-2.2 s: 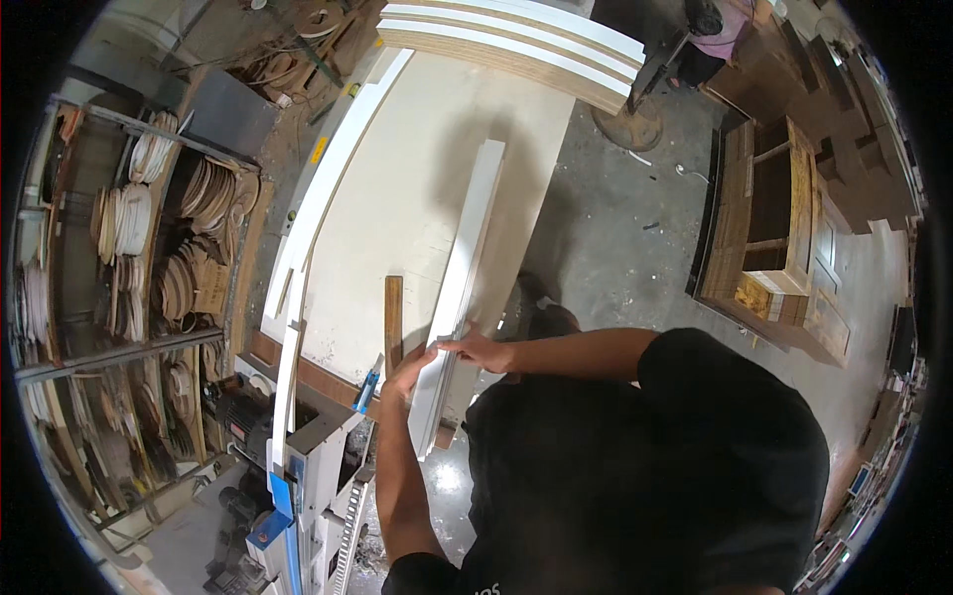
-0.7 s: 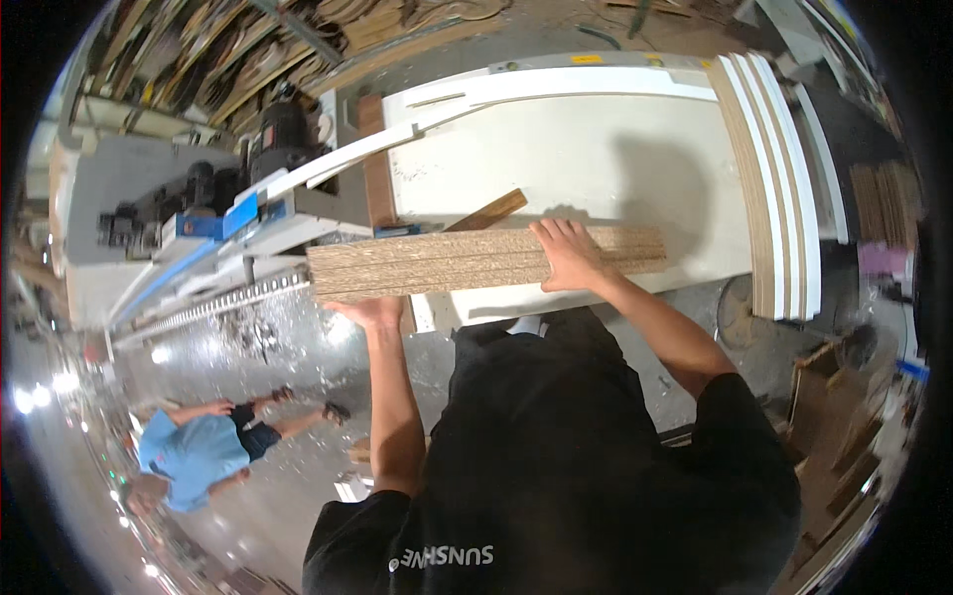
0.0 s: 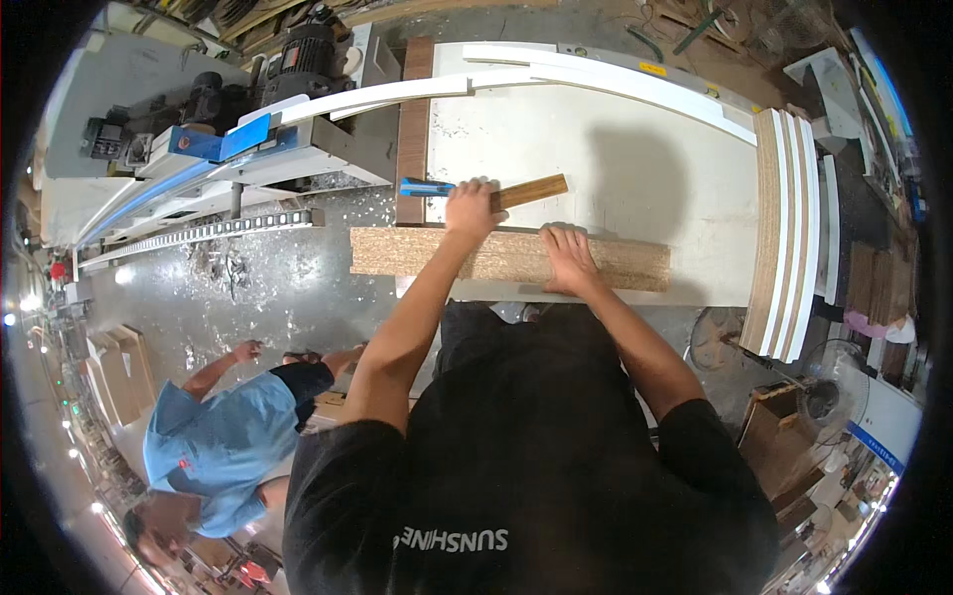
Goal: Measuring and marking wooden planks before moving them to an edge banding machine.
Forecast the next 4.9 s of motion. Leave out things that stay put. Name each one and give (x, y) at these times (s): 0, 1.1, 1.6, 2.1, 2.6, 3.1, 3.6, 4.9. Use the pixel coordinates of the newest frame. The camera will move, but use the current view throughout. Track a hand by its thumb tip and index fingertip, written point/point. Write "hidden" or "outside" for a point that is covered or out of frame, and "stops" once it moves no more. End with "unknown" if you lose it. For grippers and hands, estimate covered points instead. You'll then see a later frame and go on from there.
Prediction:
thick stack of white-faced chipboard planks: (514, 256) (515, 256) (509, 258) (485, 254) (483, 254) (486, 251) (472, 250) (496, 259)
short brown wooden block: (509, 196) (355, 246) (357, 241) (359, 244) (362, 246) (367, 240) (355, 239) (524, 204)
left hand: (499, 205)/(489, 181) (350, 255)/(356, 246) (352, 254)/(357, 246) (354, 253)/(361, 244) (357, 251)/(363, 241) (360, 240)/(368, 227) (351, 233)/(374, 234) (508, 202)/(509, 178)
right hand: (547, 284)/(544, 230) (681, 262)/(677, 253) (687, 264)/(681, 253) (418, 287)/(421, 212) (404, 272)/(405, 220) (405, 273)/(405, 223) stops

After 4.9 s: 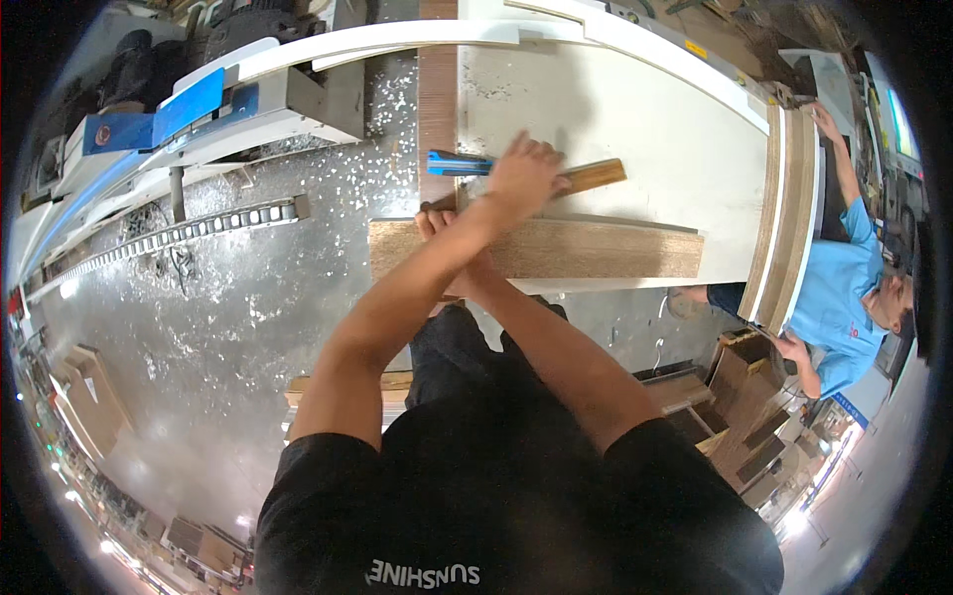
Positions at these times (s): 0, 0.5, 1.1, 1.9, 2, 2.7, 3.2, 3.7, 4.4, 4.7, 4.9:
thick stack of white-faced chipboard planks: (543, 248) (544, 247) (508, 249) (504, 250) (505, 250) (509, 250) (514, 248) (578, 255) (582, 249) (581, 238) (583, 239)
short brown wooden block: (569, 181) (598, 198) stops
blue utility knife: (466, 165) (380, 155) (397, 284) (395, 281) (394, 282) (391, 248) (388, 238) (458, 144) (489, 137) stops
left hand: (560, 182)/(556, 151) (388, 173)/(382, 155) (388, 293)/(397, 279) (387, 288)/(398, 275) (386, 287)/(396, 275) (386, 252)/(396, 241) (383, 239)/(393, 226) (442, 150)/(443, 125) (543, 278)/(560, 209) (537, 257)/(562, 207) (544, 257)/(563, 207)
right hand: (425, 264)/(429, 212) (426, 278)/(428, 215) (444, 269)/(439, 204) (444, 269)/(441, 203) (445, 269)/(443, 202) (442, 269)/(442, 203) (440, 272)/(440, 204) (429, 253)/(430, 214) (578, 343)/(595, 327) (580, 341)/(593, 328) (591, 330)/(602, 315)

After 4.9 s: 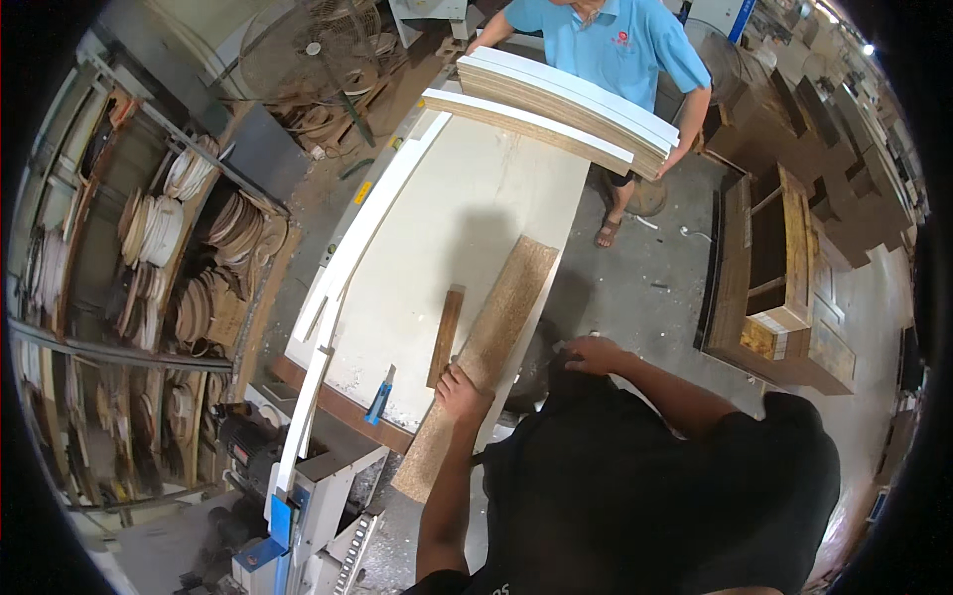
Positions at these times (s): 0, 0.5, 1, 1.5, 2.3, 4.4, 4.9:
thick stack of white-faced chipboard planks: (484, 354) (454, 263) (445, 178) (556, 208) (569, 203) (544, 185) (544, 185)
bunch of thin white-faced chipboard strips: (350, 245) (350, 245) (350, 245) (350, 245) (341, 303) (355, 289) (368, 296)
left hand: (487, 389)/(450, 365) (465, 316)/(433, 302) (470, 174)/(456, 176) (563, 191)/(560, 203) (323, 403)/(298, 398) (347, 322)/(320, 322) (359, 320)/(336, 299)
right hand: (565, 368)/(564, 349) (527, 345)/(514, 325) (575, 271)/(560, 252) (673, 275)/(663, 272) (687, 257)/(677, 273) (494, 288)/(496, 252) (493, 288)/(495, 254)

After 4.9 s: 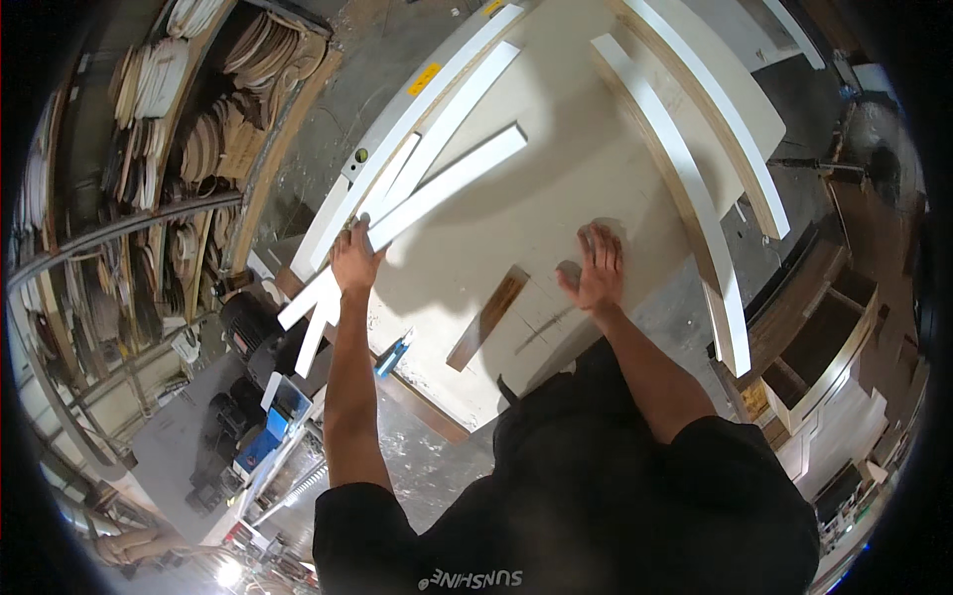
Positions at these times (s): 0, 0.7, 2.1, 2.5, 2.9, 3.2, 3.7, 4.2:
bunch of thin white-faced chipboard strips: (405, 193) (379, 206) (375, 206) (378, 217) (388, 212) (404, 223) (408, 247) (361, 456)
left hand: (387, 244)/(362, 215) (368, 263)/(334, 251) (360, 260)/(333, 244) (376, 257)/(350, 252) (374, 270)/(349, 255) (393, 272)/(366, 257) (394, 297)/(370, 280) (403, 397)/(354, 399)
right hand: (562, 270)/(584, 230) (561, 270)/(582, 229) (559, 269)/(580, 228) (563, 268)/(585, 228) (564, 268)/(586, 228) (562, 269)/(584, 229) (528, 280)/(548, 230) (346, 442)/(331, 367)

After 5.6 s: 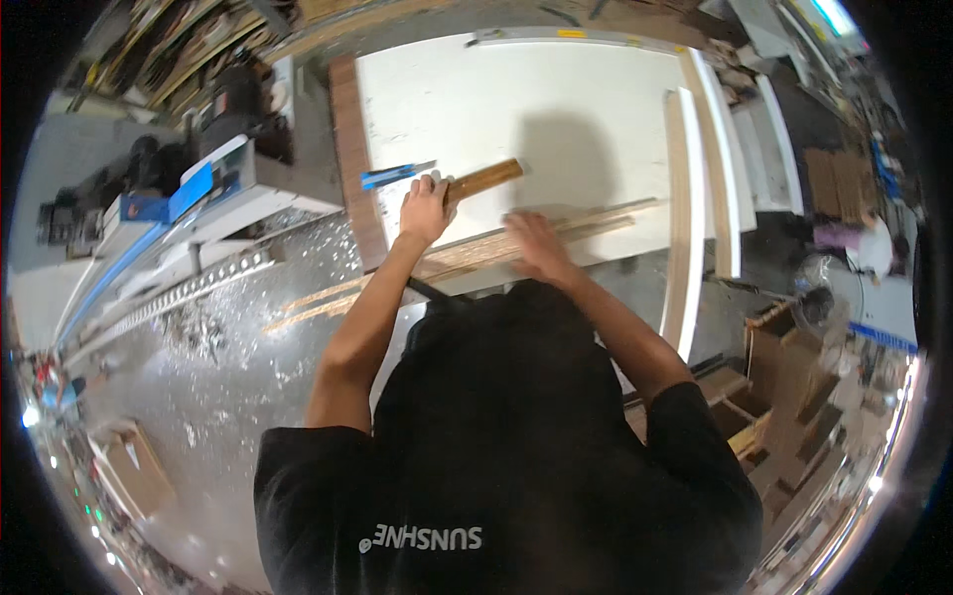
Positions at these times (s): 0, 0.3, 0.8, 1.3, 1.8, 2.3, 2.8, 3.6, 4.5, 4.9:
short brown wooden block: (471, 184) (280, 263) (292, 319) (363, 289) (327, 284) (353, 276) (341, 276) (353, 269) (362, 266) (366, 260)
bunch of thin white-faced chipboard strips: (476, 256) (462, 259) (459, 259) (500, 242) (469, 243) (491, 240) (473, 245) (460, 250) (444, 252) (442, 251)
left hand: (448, 205)/(444, 182) (291, 292)/(276, 277) (303, 344)/(292, 334) (375, 326)/(354, 303) (345, 321)/(323, 295) (361, 315)/(344, 287) (342, 308)/(342, 291) (347, 295)/(345, 279) (346, 285)/(349, 271) (348, 272)/(352, 262)
right hand: (514, 259)/(506, 221) (532, 261)/(525, 218) (544, 255)/(535, 210) (553, 248)/(550, 209) (527, 252)/(527, 207) (552, 250)/(555, 212) (477, 274)/(469, 225) (366, 287)/(363, 256) stops

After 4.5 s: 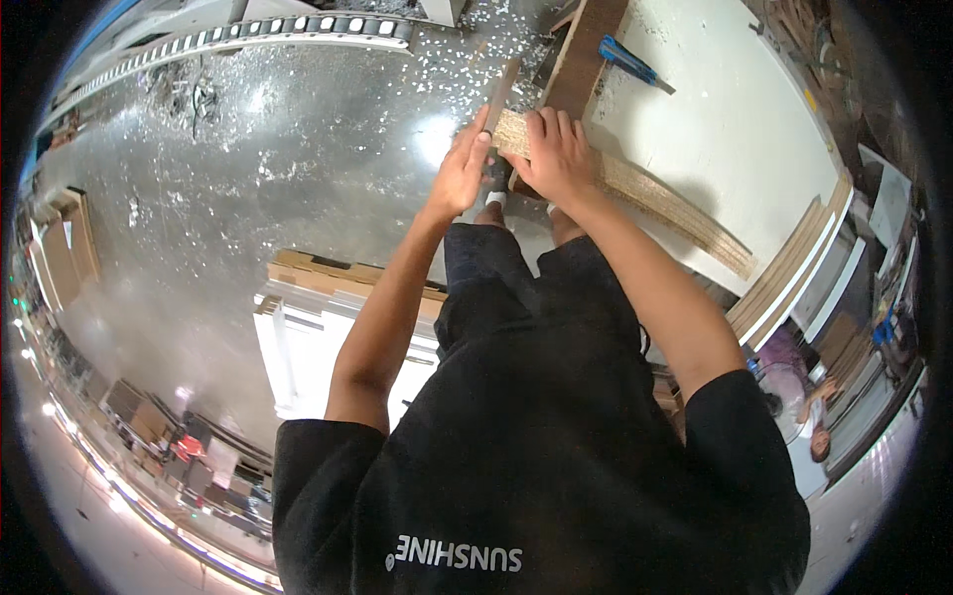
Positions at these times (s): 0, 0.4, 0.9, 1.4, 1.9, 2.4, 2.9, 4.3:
short brown wooden block: (493, 116) (497, 110) (486, 121) (493, 121) (648, 110) (675, 162) stops
blue utility knife: (634, 64) (634, 64) (634, 64) (634, 64) (634, 64) (596, 34) (476, 167) (543, 73)
bunch of thin white-faced chipboard strips: (633, 184) (635, 184) (623, 181) (629, 180) (639, 191) (634, 186) (623, 177) (653, 200)
left hand: (483, 135)/(481, 115) (495, 121)/(487, 106) (470, 98)/(499, 118) (488, 103)/(499, 109) (648, 117)/(648, 86) (572, 46)/(575, 21) (464, 172)/(473, 158) (543, 91)/(539, 59)

